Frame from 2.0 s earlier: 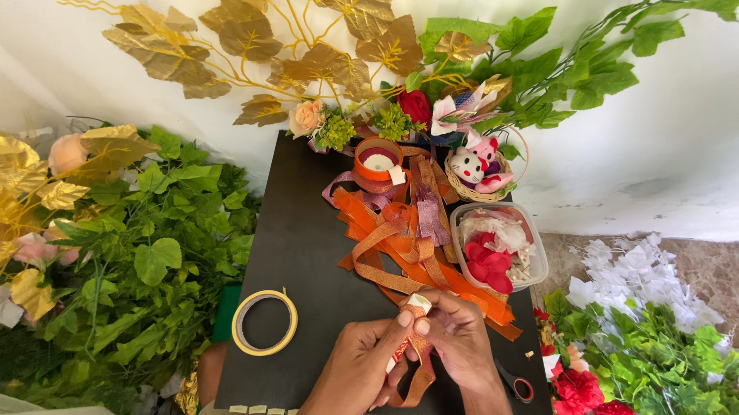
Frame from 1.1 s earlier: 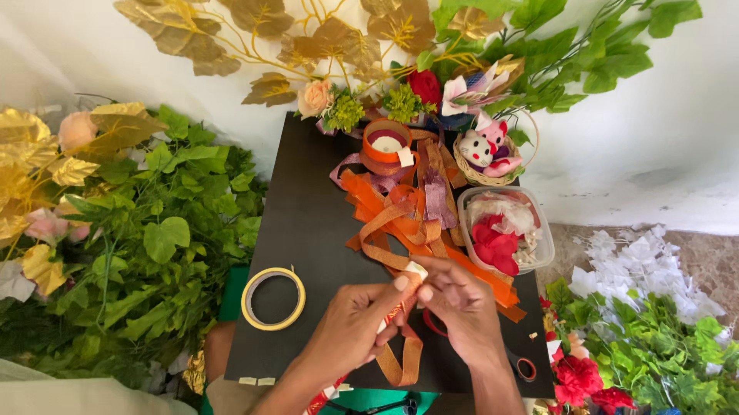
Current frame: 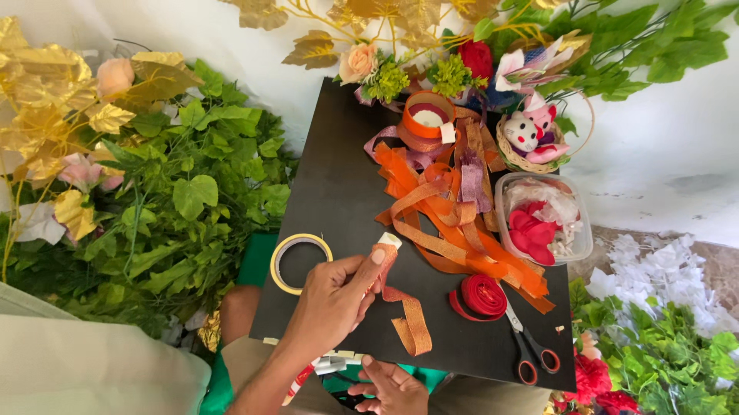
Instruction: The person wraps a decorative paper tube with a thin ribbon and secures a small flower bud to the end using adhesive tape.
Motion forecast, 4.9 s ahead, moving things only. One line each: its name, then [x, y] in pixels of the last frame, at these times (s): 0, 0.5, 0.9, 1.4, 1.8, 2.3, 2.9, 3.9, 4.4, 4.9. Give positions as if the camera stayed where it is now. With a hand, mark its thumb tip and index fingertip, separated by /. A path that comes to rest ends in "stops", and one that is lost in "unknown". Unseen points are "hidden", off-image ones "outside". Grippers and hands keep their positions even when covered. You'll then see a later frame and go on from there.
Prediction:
red and white striped paper tube: [372, 280] [364, 285] [396, 297] [405, 297] [408, 296] [410, 295] [411, 298] [410, 291] [412, 292] [417, 286]
glittery orange ribbon strip: [411, 308] [415, 310] [421, 331] [425, 332] [425, 332] [427, 333] [428, 333] [428, 330] stops
small piece of tape: [356, 359] [378, 372] [451, 286] [438, 276] [440, 276] [443, 274] [442, 276] [440, 268] stops
left hand: [382, 250]/[369, 301] [396, 262]/[358, 303] [431, 283]/[384, 316] [440, 285]/[395, 315] [445, 282]/[395, 313] [448, 281]/[396, 311] [449, 284]/[399, 312] [448, 278]/[400, 308] stops
right hand: [365, 354]/[360, 367] [432, 376]/[398, 368] [459, 289]/[461, 295] [450, 277]/[454, 284] [454, 277]/[457, 276] [459, 274]/[460, 276] [453, 281]/[458, 281] [452, 272]/[451, 263] [454, 261]/[445, 271] [453, 263]/[445, 272]

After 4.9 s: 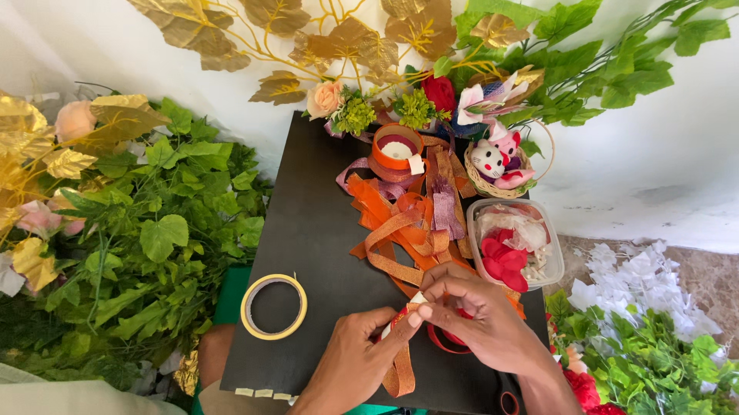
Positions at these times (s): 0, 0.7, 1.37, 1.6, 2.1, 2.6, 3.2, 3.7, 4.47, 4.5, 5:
red and white striped paper tube: [389, 330] [397, 342] [381, 348] [379, 351] [380, 352] [380, 349] [388, 355] [390, 355] [393, 353] [393, 353] [388, 341]
glittery orange ribbon strip: [402, 371] [403, 372] [404, 371] [406, 375] [424, 391] [418, 387] [419, 389] [422, 388] [424, 387] [424, 387] [418, 388]
left hand: [420, 316]/[378, 350] [409, 304]/[399, 356] [397, 292]/[400, 347] [393, 287]/[404, 341] [393, 288]/[404, 345] [394, 287]/[406, 345] [397, 286]/[417, 354] [404, 285]/[414, 356] [395, 287]/[418, 358] [397, 293]/[417, 354] [395, 288]/[402, 341]
right hand: [422, 306]/[415, 314] [416, 310]/[423, 317] [420, 305]/[415, 284] [409, 316]/[408, 310] [406, 314]/[417, 331] [406, 313]/[417, 330] [411, 319]/[396, 316] [412, 321]/[396, 311] [412, 312]/[409, 321] [412, 311]/[405, 314] [406, 300]/[409, 314]

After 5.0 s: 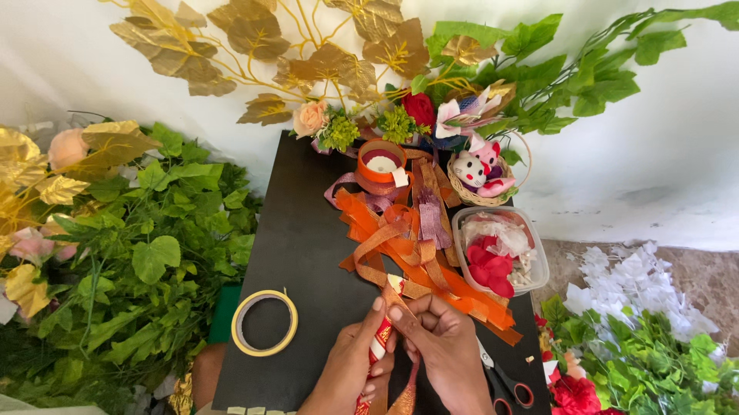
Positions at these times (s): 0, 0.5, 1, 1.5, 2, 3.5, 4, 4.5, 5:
red and white striped paper tube: [376, 350] [377, 347] [381, 348] [383, 350] [380, 344] [383, 340] [375, 333] [372, 334] [378, 338]
glittery orange ribbon strip: [406, 395] [408, 394] [410, 395] [411, 389] [409, 387] stops
right hand: [393, 308]/[396, 323] [396, 313]/[402, 330] [399, 317]/[390, 309] [396, 309]/[384, 315] [389, 305]/[380, 310] [397, 307]/[385, 316] [386, 305]/[390, 324] [386, 309]/[391, 325] [394, 315]/[379, 318]

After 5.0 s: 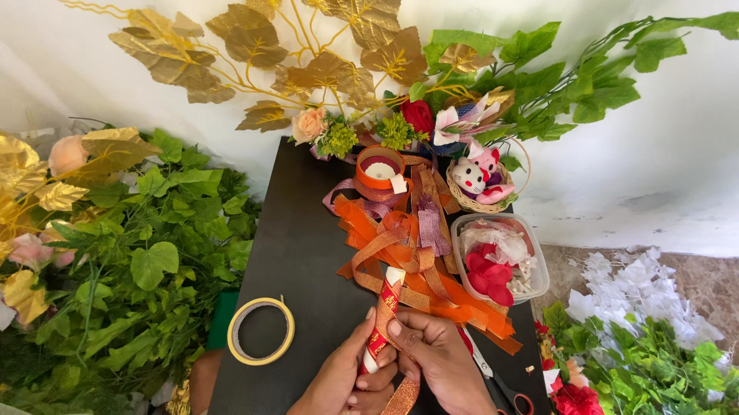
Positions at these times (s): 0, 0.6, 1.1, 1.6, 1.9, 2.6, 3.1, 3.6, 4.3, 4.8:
glittery orange ribbon strip: [405, 394] [409, 394] [402, 388] [406, 391] [406, 394] [399, 386] [385, 315] [386, 315] [385, 305] [377, 315]
left hand: [375, 310]/[379, 362] [377, 310]/[394, 358] [373, 306]/[385, 359] [378, 303]/[386, 360] [378, 305]/[388, 362] [378, 312]/[380, 361] [373, 304]/[381, 358] [376, 308]/[383, 363] [375, 310]/[382, 361] [363, 306]/[373, 361]
right hand: [389, 325]/[375, 327] [393, 312]/[380, 319] [388, 309]/[396, 329] [394, 316]/[380, 327] [395, 322]/[378, 321] [387, 316]/[379, 313] [389, 317]/[396, 339] [391, 322]/[376, 316] [387, 315]/[375, 325] [383, 321]/[391, 339]

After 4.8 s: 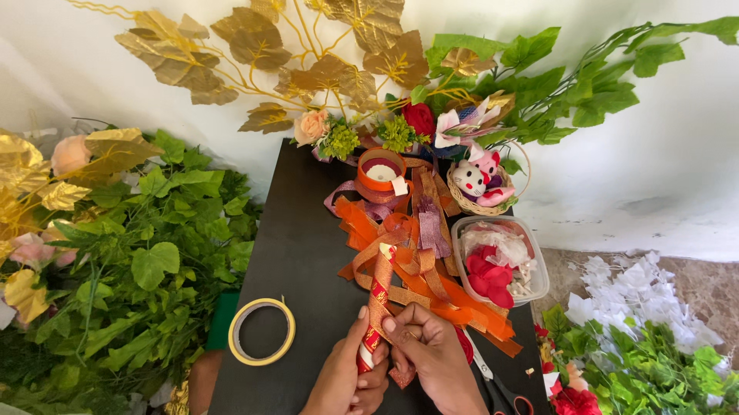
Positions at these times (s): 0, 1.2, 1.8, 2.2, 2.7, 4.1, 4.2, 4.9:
left hand: [365, 305]/[375, 361] [370, 312]/[375, 366] [366, 311]/[372, 368] [371, 316]/[369, 374] [366, 311]/[378, 364] [363, 307]/[385, 374] [366, 306]/[387, 375] [359, 308]/[371, 358]
right hand: [385, 321]/[392, 338] [382, 319]/[370, 316] [384, 324]/[388, 340] [386, 331]/[370, 330] [381, 319]/[367, 324] [385, 318]/[371, 330] [385, 315]/[373, 327] [379, 323]/[383, 341]

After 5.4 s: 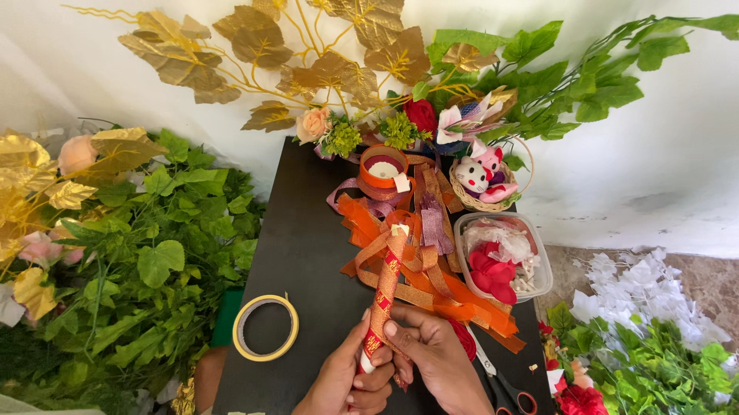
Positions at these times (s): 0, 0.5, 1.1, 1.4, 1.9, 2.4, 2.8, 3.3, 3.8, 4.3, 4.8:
red and white striped paper tube: [379, 317] [388, 315] [381, 309] [381, 310] [385, 311] [389, 309] [384, 306] [378, 302] [386, 306] [385, 304] [381, 300]
glittery orange ribbon strip: [379, 323] [389, 309] [381, 312] [382, 315] [386, 314] [391, 306] [385, 306] [378, 312] [384, 321] [385, 305] [378, 316]
left hand: [367, 312]/[375, 362] [368, 302]/[396, 362] [372, 304]/[389, 353] [371, 303]/[383, 348] [373, 303]/[385, 353] [373, 305]/[400, 356] [374, 309]/[383, 359] [365, 303]/[379, 352] [372, 311]/[384, 360] stops
right hand: [385, 326]/[369, 320] [393, 318]/[381, 325] [384, 311]/[390, 332] [387, 311]/[392, 334] [391, 319]/[380, 324] [394, 314]/[384, 329] [385, 314]/[374, 323] [385, 318]/[390, 343] [389, 325]/[374, 332] [385, 318]/[375, 331] [385, 320]/[390, 338]

